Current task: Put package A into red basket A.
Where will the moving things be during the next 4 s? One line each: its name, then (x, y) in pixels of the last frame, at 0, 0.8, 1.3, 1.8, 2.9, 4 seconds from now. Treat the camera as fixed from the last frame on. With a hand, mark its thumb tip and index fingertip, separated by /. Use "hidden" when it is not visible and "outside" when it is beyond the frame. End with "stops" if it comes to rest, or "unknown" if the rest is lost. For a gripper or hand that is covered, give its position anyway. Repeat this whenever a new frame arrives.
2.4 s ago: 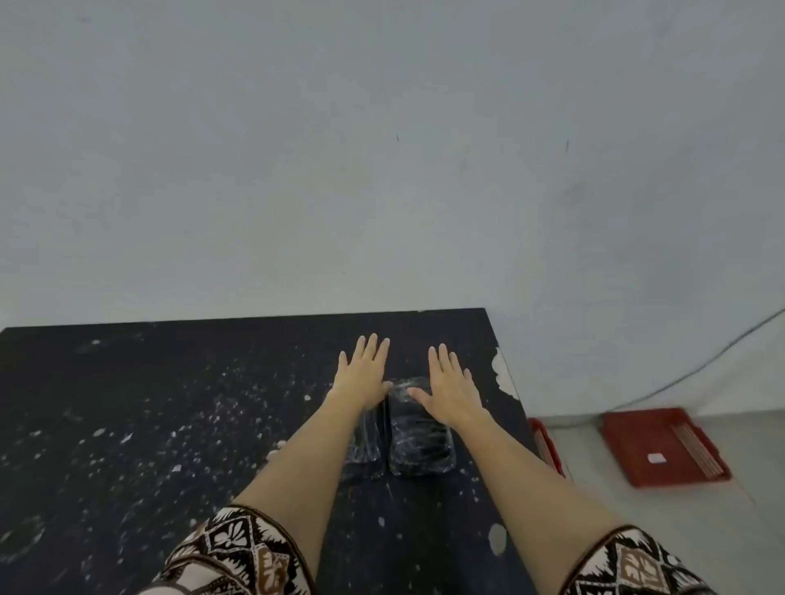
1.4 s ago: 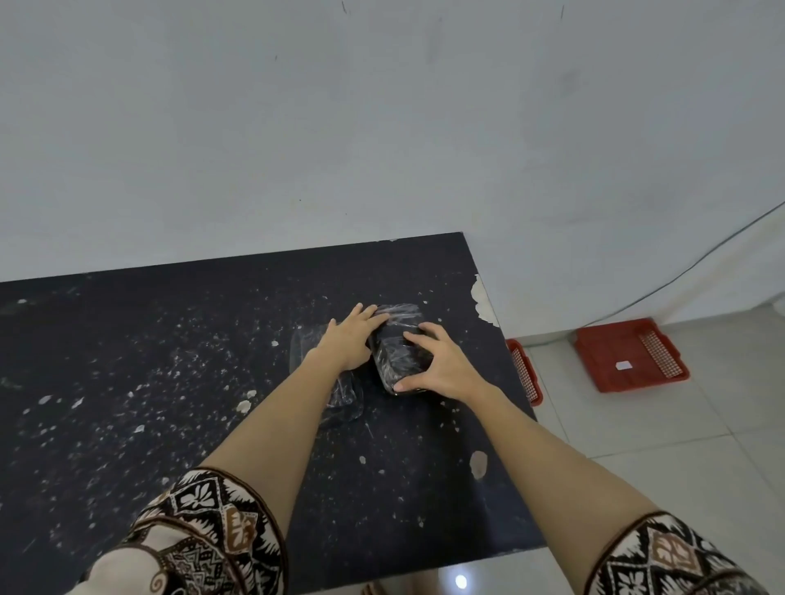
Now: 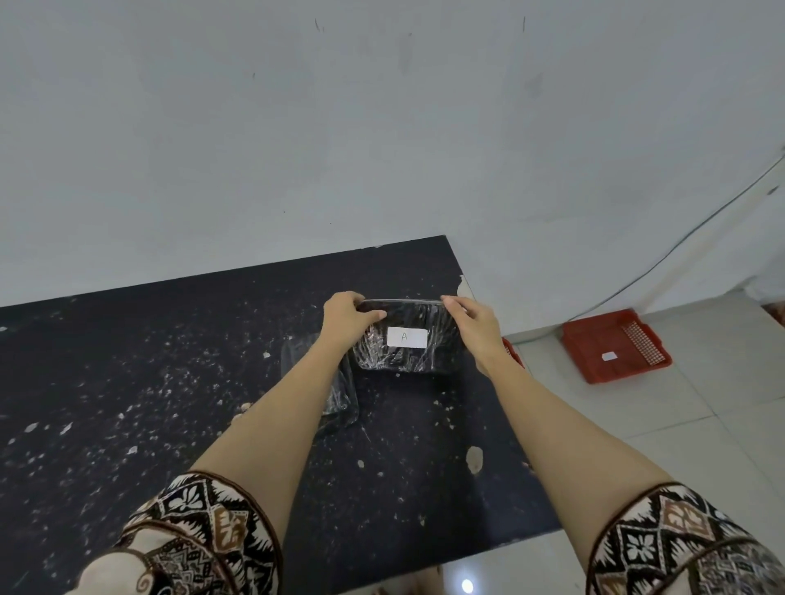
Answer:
black wrapped package labeled A: (407, 336) (399, 337) (412, 335) (523, 325) (527, 328) (469, 367)
left hand: (383, 312)/(366, 304) (356, 335)/(343, 319) (365, 330)/(356, 315) (475, 317)/(465, 302) (503, 334)/(497, 325) (460, 377)/(450, 365)
right hand: (446, 299)/(442, 300) (444, 317)/(439, 309) (460, 321)/(452, 310) (575, 318)/(563, 304) (563, 320)/(554, 309) (487, 370)/(489, 350)

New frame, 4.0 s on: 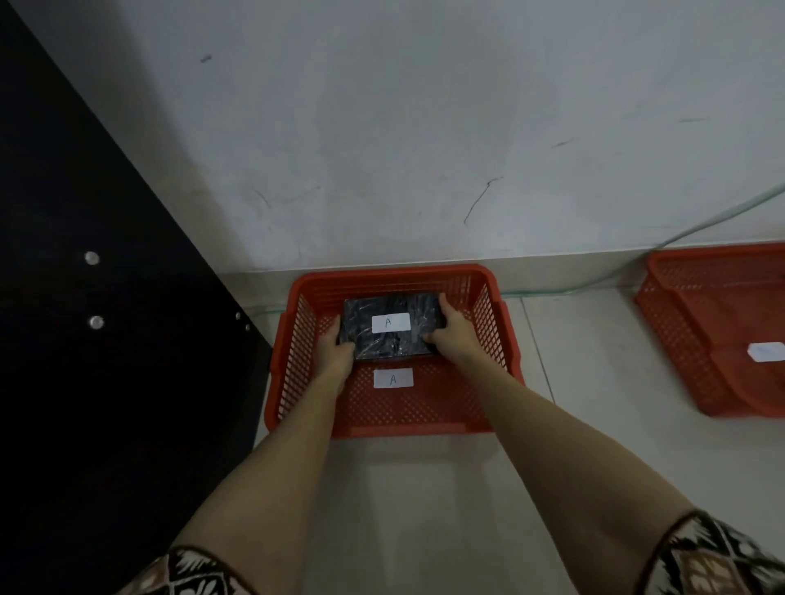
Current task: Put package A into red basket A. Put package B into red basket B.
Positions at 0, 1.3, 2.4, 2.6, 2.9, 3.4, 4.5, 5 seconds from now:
left hand: (355, 340)/(344, 311) (385, 273)/(363, 234) unknown
right hand: (428, 335)/(445, 293) (424, 271)/(447, 228) unknown

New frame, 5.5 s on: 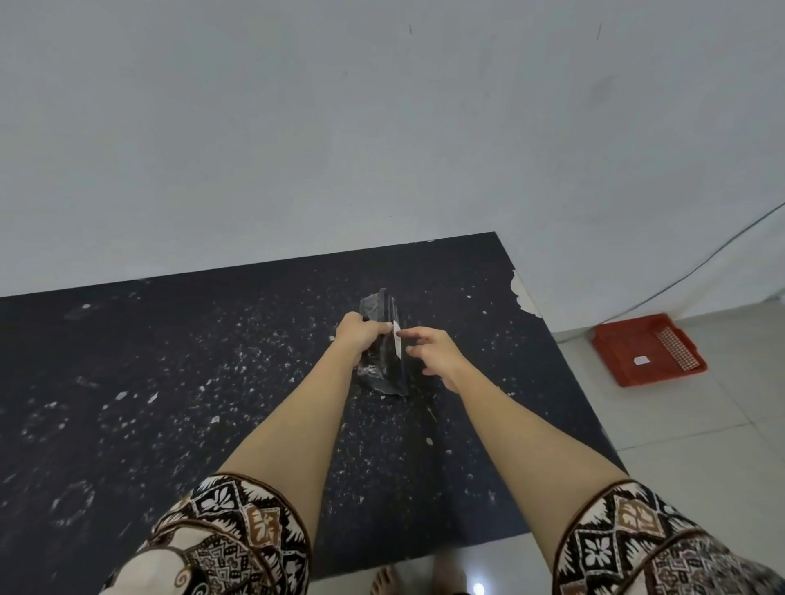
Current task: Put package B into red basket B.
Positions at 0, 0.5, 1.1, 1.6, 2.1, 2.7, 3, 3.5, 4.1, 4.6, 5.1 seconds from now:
black wrapped package labeled B: (384, 343) (390, 331) (395, 361) (397, 339) (412, 338) (592, 340) (731, 363) outside outside (744, 292) (655, 336)
left hand: (393, 326)/(377, 330) (366, 338)/(373, 333) (374, 342)/(386, 345) (374, 324)/(361, 317) (384, 330)/(373, 335) (566, 338)/(551, 328) (697, 358)/(681, 349) outside outside (727, 298)/(710, 295) (639, 342)/(634, 340)
right hand: (410, 350)/(397, 334) (417, 341)/(418, 321) (425, 342)/(430, 311) (428, 336)/(431, 312) (445, 337)/(450, 316) (626, 354)/(632, 331) (776, 380)/(777, 354) outside outside (763, 292)/(753, 282) (668, 336)/(663, 328)

